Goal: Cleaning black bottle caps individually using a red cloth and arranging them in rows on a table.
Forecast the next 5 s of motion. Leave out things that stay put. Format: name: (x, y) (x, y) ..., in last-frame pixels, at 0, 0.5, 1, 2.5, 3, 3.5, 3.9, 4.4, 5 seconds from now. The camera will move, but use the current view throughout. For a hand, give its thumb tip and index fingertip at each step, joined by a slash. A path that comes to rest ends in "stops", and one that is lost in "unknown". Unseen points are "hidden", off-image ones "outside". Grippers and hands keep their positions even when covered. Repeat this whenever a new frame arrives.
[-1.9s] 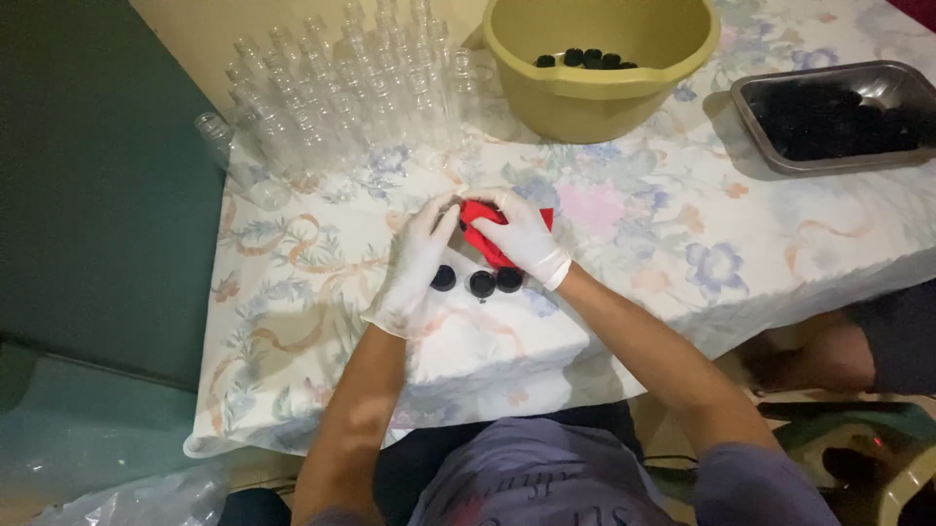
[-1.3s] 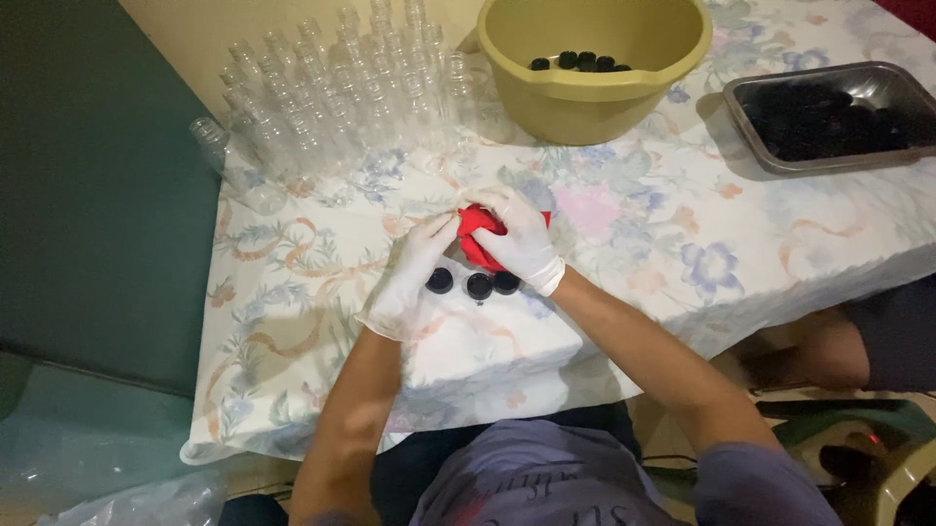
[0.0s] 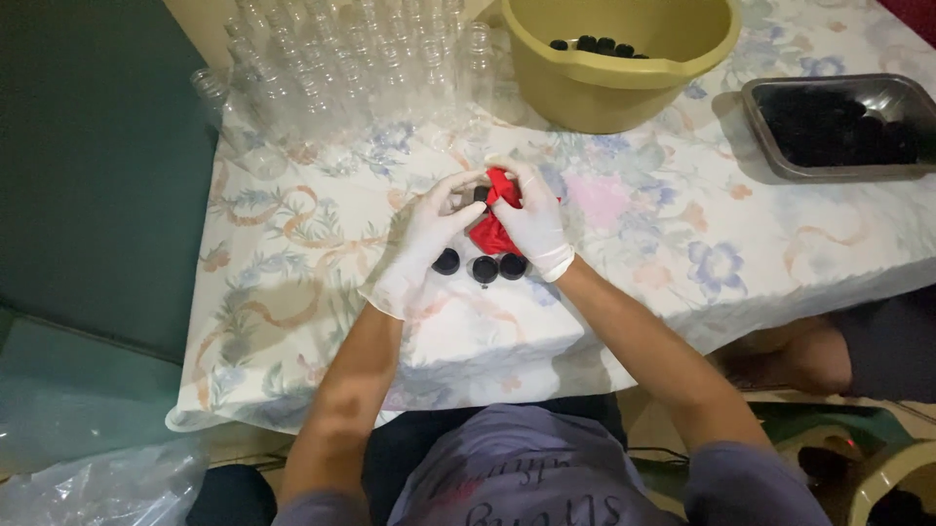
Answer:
black bottle cap: (481, 194) (476, 194) (475, 195) (450, 210) (444, 205) (439, 200) (441, 199) hidden hidden
left hand: (496, 206)/(485, 172) (476, 194)/(474, 170) (471, 191)/(472, 173) (451, 178)/(462, 156) (451, 172)/(447, 154) (469, 179)/(468, 163) (466, 185)/(467, 180) (481, 187)/(479, 187) (444, 180)/(450, 181)
right hand: (490, 193)/(488, 164) (501, 185)/(501, 176) (492, 188)/(499, 188) (527, 154)/(451, 180) (525, 158)/(453, 166) (497, 171)/(444, 166) (478, 177)/(440, 178) (512, 164)/(447, 166) (507, 167)/(442, 188)

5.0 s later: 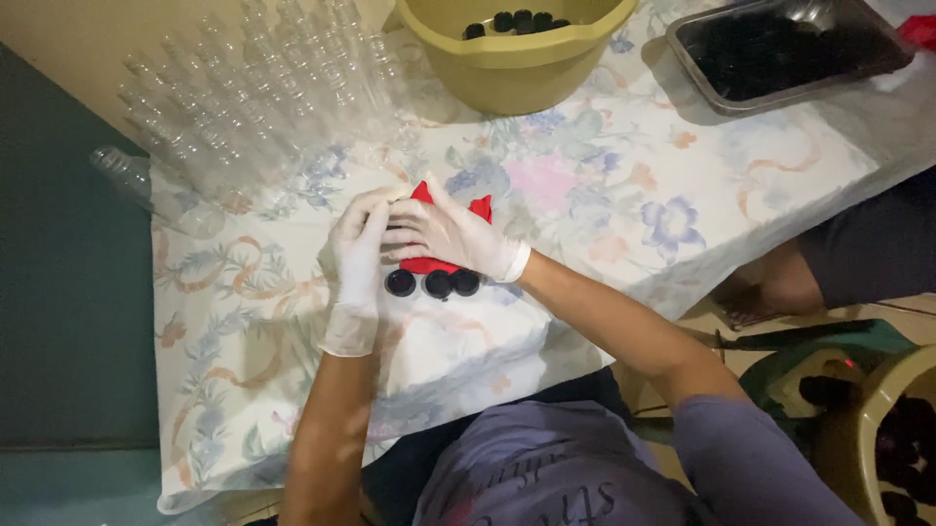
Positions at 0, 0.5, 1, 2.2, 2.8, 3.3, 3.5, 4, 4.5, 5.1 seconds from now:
left hand: (377, 202)/(383, 201) (396, 204)/(405, 206) (429, 221)/(419, 197) (404, 218)/(389, 204) (396, 212)/(395, 221) (399, 210)/(398, 219) (401, 211)/(399, 218) (402, 214)/(399, 219) (410, 216)/(386, 194) (417, 219)/(384, 200)
right hand: (431, 177)/(372, 213) (428, 183)/(374, 222) (420, 193)/(384, 204) (450, 186)/(446, 176) stops

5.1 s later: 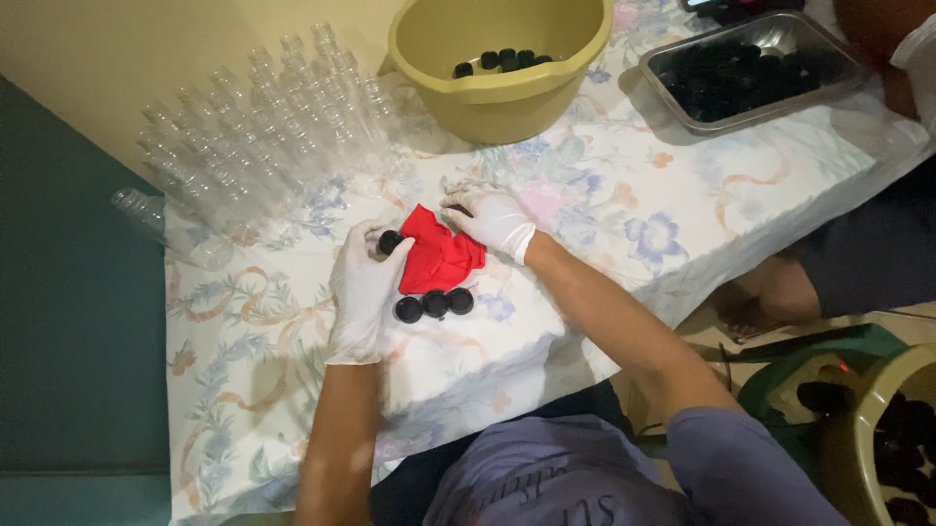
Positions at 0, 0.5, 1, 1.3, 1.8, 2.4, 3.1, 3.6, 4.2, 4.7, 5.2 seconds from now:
red cloth: (437, 253) (437, 253) (437, 253) (439, 255) (413, 232) (404, 272) (413, 272) (421, 272) (431, 269) stops
black bottle cap: (389, 243) (393, 243) (378, 247) (345, 230) (360, 225) (383, 238) (393, 231) (401, 233) (399, 233) (400, 226) (405, 237)
left hand: (414, 243)/(383, 226) (417, 245)/(393, 234) (398, 229)/(395, 228) (338, 217)/(338, 213) (356, 225)/(352, 210) (371, 225)/(385, 228) (390, 234)/(395, 207) (366, 225)/(375, 210) (403, 235)/(404, 228) (404, 226)/(410, 207) (400, 236)/(403, 221)
right hand: (444, 212)/(439, 206) (444, 213)/(439, 205) (443, 213)/(439, 203) (432, 221)/(427, 214) (407, 201)/(403, 193) (382, 254)/(384, 248) (398, 228)/(399, 198) (405, 231)/(389, 219) (398, 232)/(393, 222) (397, 229)/(389, 208) (395, 232)/(389, 202)

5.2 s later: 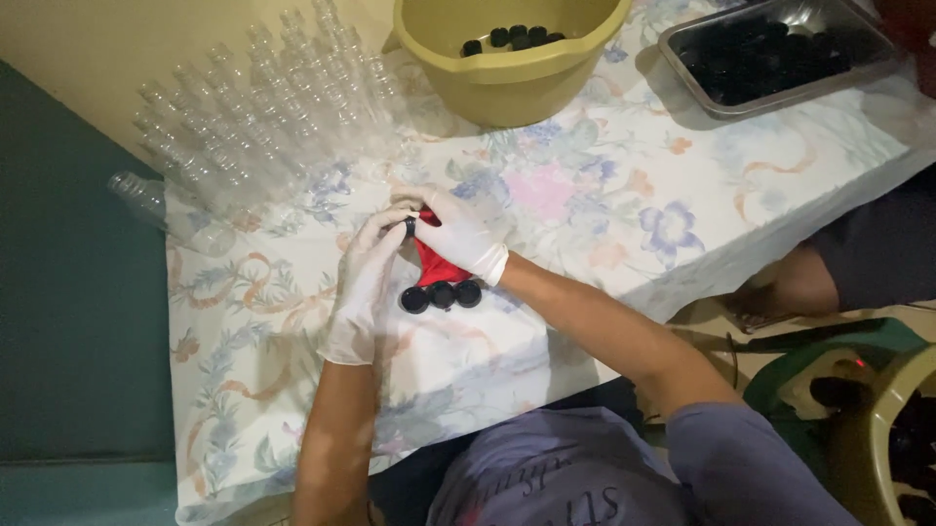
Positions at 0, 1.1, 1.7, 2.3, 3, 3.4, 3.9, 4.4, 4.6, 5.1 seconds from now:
red cloth: (437, 259) (419, 261) (429, 241) (411, 266) (413, 268) (414, 269) (421, 254) (412, 268) (413, 262) (419, 251)
black bottle cap: (409, 226) (382, 216) (394, 210) stops
left hand: (404, 226)/(407, 210) (370, 205)/(371, 199) (407, 219)/(391, 189) (405, 211)/(402, 206) (397, 220)/(402, 209) (395, 212)/(396, 204) (415, 232)/(407, 198) (387, 216)/(394, 206) (393, 219)/(397, 203) (410, 241)/(397, 205)
right hand: (399, 221)/(393, 190) (402, 230)/(389, 225) (416, 199)/(422, 194) (397, 242)/(406, 225) (403, 241)/(411, 231) (401, 239)/(407, 233) (408, 209)/(408, 213) (398, 237)/(404, 230) (404, 227)/(407, 226) (410, 207)/(412, 220)

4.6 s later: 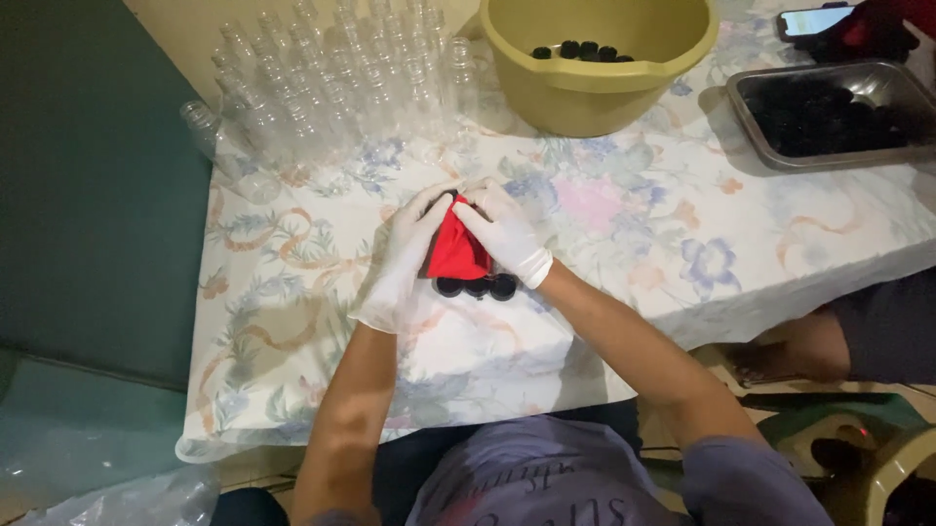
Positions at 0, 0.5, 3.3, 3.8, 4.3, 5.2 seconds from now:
left hand: (449, 197)/(455, 184) (464, 221)/(459, 184) unknown
right hand: (455, 208)/(457, 208) (464, 191)/(463, 203) (449, 209)/(454, 214) stops

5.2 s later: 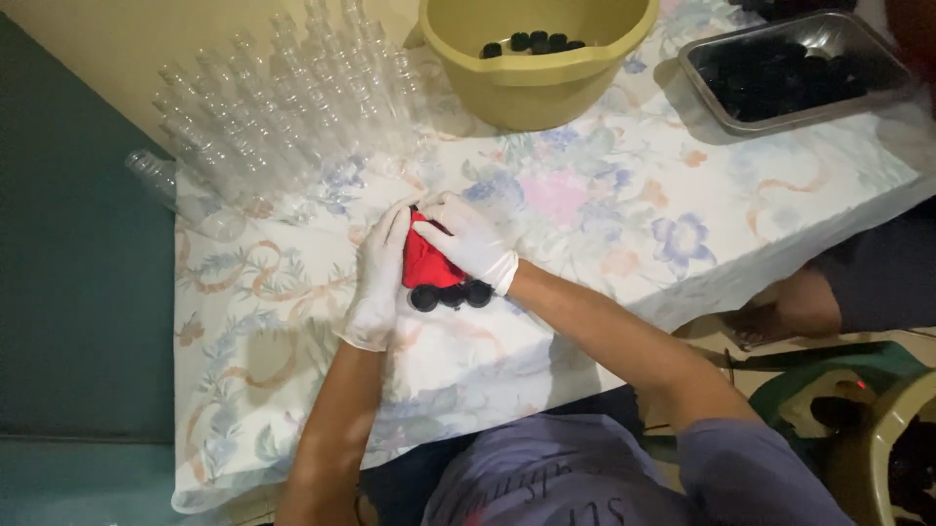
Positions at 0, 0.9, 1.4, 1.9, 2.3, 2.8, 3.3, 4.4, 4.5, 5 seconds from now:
red cloth: (426, 256) (434, 255) (425, 240) (425, 246) (408, 237) (408, 240) (360, 239) (372, 243) (378, 242) (395, 254)
black bottle cap: (452, 295) (452, 295) (452, 295) (452, 295) (452, 295) (452, 295) (436, 304) (459, 285) (460, 284) (461, 276)
left hand: (406, 207)/(413, 192) (435, 225)/(423, 192) (407, 213)/(405, 193) (405, 217)/(411, 194) (378, 217)/(388, 197) (370, 215)/(376, 193) (330, 283)/(333, 258) (355, 205)/(349, 184) (355, 206)/(349, 186) (385, 206)/(370, 187)
right hand: (412, 224)/(419, 222) (417, 211)/(417, 217) (708, 215)/(717, 196) (908, 350)/(935, 347) (615, 249)/(613, 228) (448, 219)/(447, 215) (411, 317)/(396, 297) (431, 295)/(424, 281) (417, 267)/(414, 252) (381, 237)/(391, 209)

